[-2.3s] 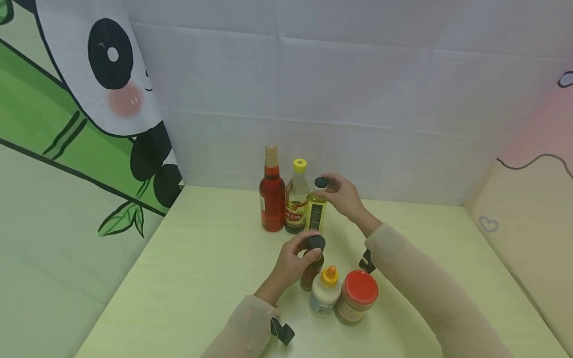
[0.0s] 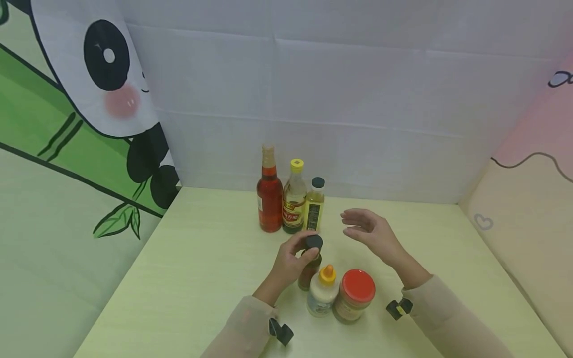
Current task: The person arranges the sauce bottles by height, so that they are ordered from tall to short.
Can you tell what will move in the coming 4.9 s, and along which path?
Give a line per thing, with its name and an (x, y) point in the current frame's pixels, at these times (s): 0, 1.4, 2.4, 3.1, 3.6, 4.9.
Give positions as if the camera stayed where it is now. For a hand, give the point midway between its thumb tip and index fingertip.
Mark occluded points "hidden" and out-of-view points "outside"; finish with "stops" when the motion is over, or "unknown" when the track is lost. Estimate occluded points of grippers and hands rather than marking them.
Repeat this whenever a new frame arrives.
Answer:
right hand: (335, 221) (345, 253) (348, 276) (346, 284) (344, 287) (343, 288)

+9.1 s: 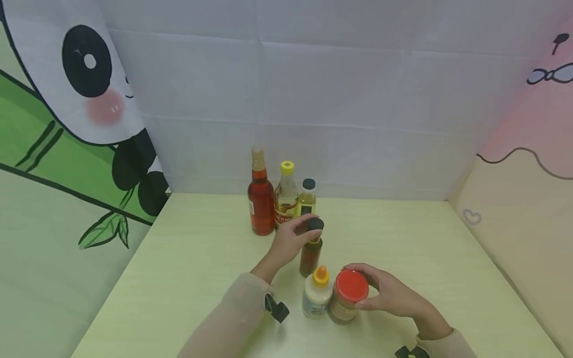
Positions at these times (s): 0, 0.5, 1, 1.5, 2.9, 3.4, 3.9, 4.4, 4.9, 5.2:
small brown sauce bottle with black cap: (311, 251) (315, 245) (319, 238) (323, 232) (325, 221) stops
left hand: (311, 223) (315, 218) (318, 209) (322, 203) (324, 193) stops

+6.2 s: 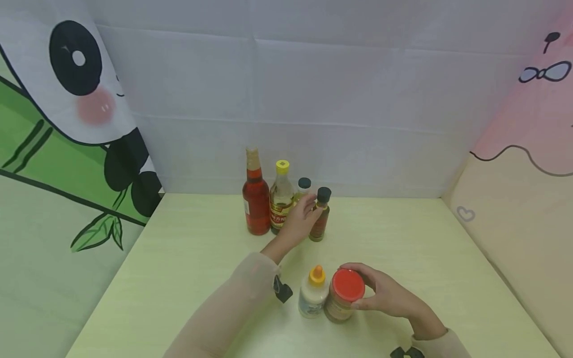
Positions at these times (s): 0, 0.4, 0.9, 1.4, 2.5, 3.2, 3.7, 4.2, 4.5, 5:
left hand: (311, 200) (306, 211) (303, 216) (305, 222) (309, 246) (311, 257) (313, 265) (315, 271) stops

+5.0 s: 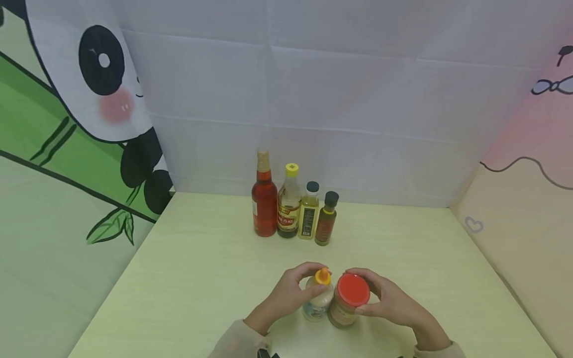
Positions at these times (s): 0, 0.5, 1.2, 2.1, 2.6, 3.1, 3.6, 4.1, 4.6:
white squeeze bottle with orange nozzle: (318, 296) (317, 296) (317, 296) (316, 295) (315, 292) (315, 284) (318, 279) (322, 272) (328, 264)
left hand: (319, 275) (318, 275) (318, 276) (318, 274) (317, 268) (316, 259) (318, 253) (322, 246) (328, 239)

